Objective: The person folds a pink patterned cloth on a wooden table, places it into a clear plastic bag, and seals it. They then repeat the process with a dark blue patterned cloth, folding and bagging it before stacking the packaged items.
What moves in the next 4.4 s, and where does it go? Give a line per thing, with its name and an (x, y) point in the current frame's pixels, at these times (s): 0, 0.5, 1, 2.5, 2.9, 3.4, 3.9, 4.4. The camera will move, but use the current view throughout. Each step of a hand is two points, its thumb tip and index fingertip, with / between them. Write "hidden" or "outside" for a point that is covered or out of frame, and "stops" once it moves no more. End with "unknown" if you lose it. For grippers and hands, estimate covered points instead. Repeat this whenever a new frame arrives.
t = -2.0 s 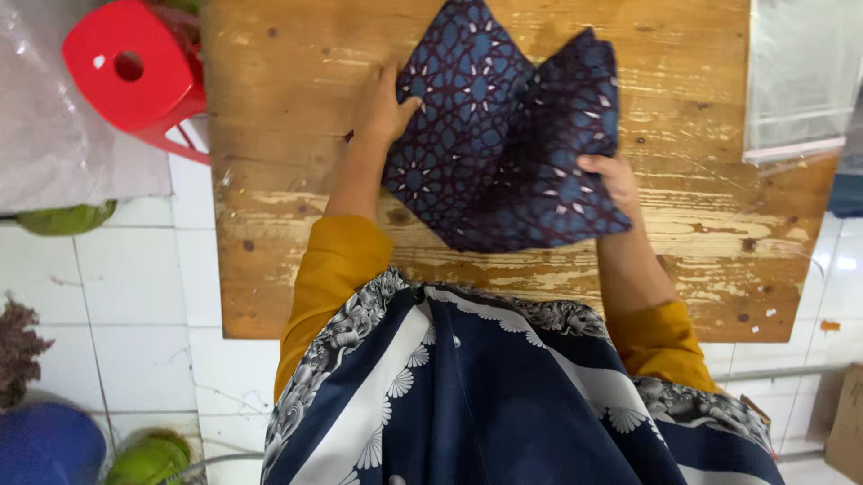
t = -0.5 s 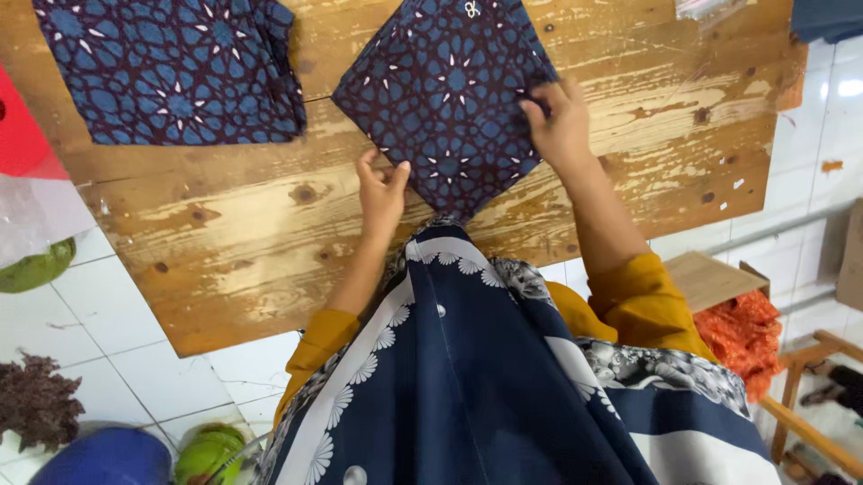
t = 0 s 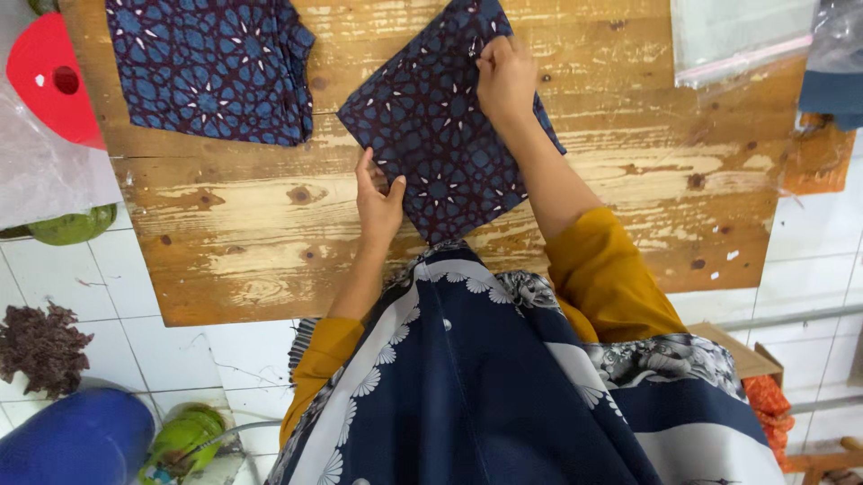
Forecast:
dark blue patterned cloth: (449, 124) (448, 132) (447, 150) (437, 179) (450, 178) (456, 176) stops
left hand: (403, 178)/(370, 148) (389, 173)/(349, 155) (408, 232)/(384, 208) (362, 157)/(333, 129) (470, 130)/(471, 108) (481, 119)/(478, 110) (478, 115)/(486, 92) (489, 114)/(490, 91)
right hand: (484, 60)/(490, 59) (528, 91)/(537, 78) (531, 201)/(547, 200) (506, 129)/(516, 124) (535, 122)/(533, 114) (541, 129)/(543, 124) (546, 130)/(549, 128) (549, 129)/(551, 127)

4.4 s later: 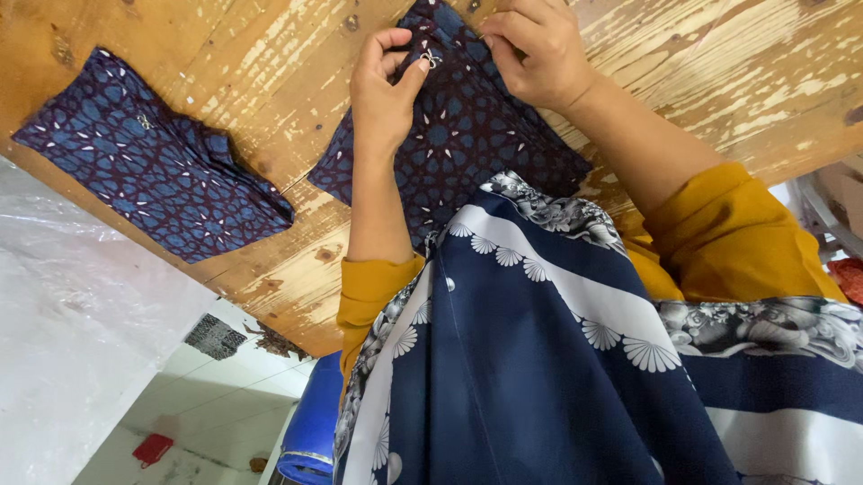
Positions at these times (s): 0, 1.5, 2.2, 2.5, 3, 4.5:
dark blue patterned cloth: (445, 135) (450, 137) (441, 152) stops
dark blue patterned cloth: (151, 162) (151, 162) (178, 214) (209, 200) (193, 233) (307, 355)
left hand: (424, 64)/(407, 37) (432, 61)/(417, 36) (208, 273)/(189, 289) (231, 252)/(246, 255) (224, 263)/(229, 258) (368, 352)/(339, 345)
right hand: (494, 32)/(492, 33) (497, 37)/(490, 32) (486, 37)/(483, 40) (486, 23)/(487, 26) (290, 214)/(307, 201) (371, 276)/(337, 260)

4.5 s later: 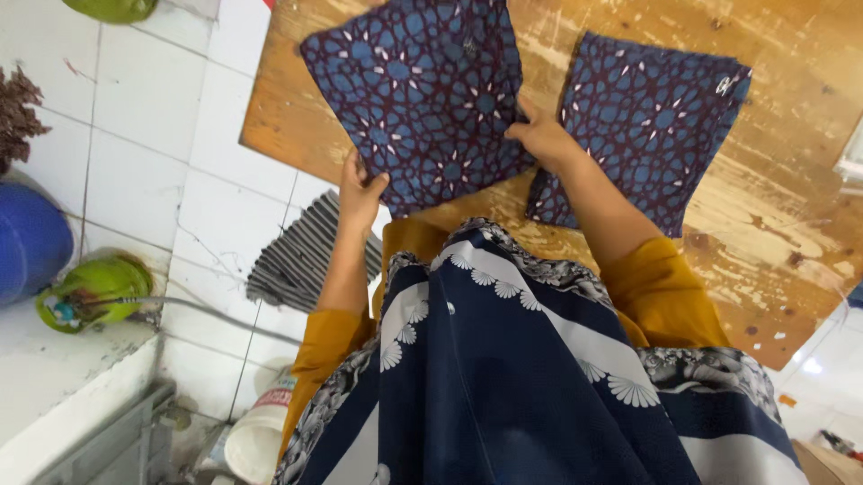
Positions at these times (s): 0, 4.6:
dark blue patterned cloth: (425, 101) (470, 122)
left hand: (387, 173)/(362, 136) (475, 64)/(465, 54)
right hand: (504, 129)/(494, 85) (538, 130)/(544, 123)

